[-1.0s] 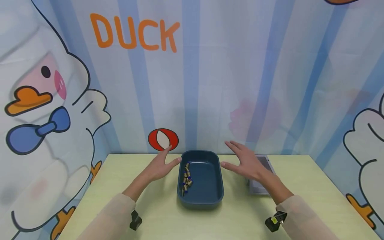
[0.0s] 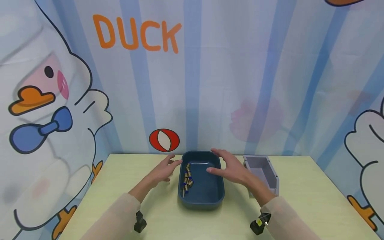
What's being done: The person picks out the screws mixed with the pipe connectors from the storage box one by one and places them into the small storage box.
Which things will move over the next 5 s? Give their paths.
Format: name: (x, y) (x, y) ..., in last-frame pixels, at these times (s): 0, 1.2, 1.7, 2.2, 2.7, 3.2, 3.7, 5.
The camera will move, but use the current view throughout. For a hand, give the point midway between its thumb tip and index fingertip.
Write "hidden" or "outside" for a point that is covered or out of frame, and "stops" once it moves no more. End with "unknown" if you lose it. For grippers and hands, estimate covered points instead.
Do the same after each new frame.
left hand: (178, 155) (183, 163) stops
right hand: (208, 156) (194, 165) (190, 166) (187, 168) (187, 169) (188, 171) (188, 175) (190, 177)

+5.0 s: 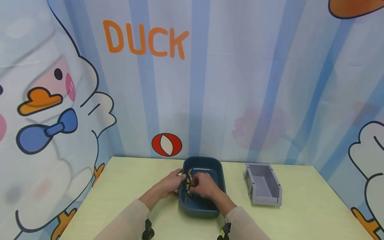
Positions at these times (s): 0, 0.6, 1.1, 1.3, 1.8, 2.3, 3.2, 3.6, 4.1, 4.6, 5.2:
thin dark metal screw: hidden hidden hidden hidden (194, 183) (200, 180) (208, 178) (213, 176) (219, 174) (225, 174) (235, 173)
right hand: (191, 183) (193, 183) (192, 181) (193, 180) (196, 177) (201, 176) (210, 174) (215, 173) (219, 171) (224, 172) (234, 170)

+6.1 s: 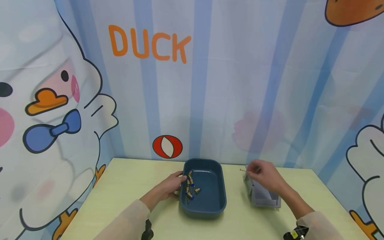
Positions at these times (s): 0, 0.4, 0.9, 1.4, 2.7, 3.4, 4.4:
thin dark metal screw: (245, 171) (252, 169) (257, 170) (258, 172) (257, 179) (257, 180) hidden
right hand: (243, 168) (249, 167) (253, 168) (253, 169) (253, 174) (252, 176) (238, 169)

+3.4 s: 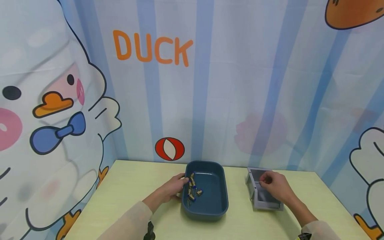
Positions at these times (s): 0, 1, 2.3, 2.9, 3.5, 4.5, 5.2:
thin dark metal screw: (259, 182) hidden hidden hidden (260, 195) stops
right hand: (254, 178) (240, 171) (222, 170) (216, 170) (206, 173) (200, 174) (197, 174)

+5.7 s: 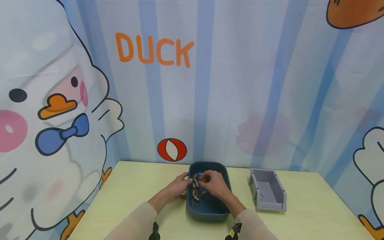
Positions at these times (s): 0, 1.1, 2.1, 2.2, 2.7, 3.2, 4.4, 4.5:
right hand: (199, 176) (199, 183) stops

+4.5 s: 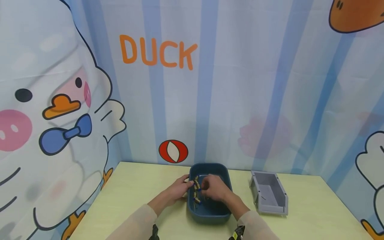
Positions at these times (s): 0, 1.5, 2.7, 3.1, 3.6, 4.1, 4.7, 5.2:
thin dark metal screw: hidden hidden (209, 186) (212, 185) (215, 184) (219, 183) (224, 182) (231, 180)
right hand: (201, 185) (202, 189) (209, 181) (211, 180) (214, 179) (218, 179) (221, 178) (228, 177)

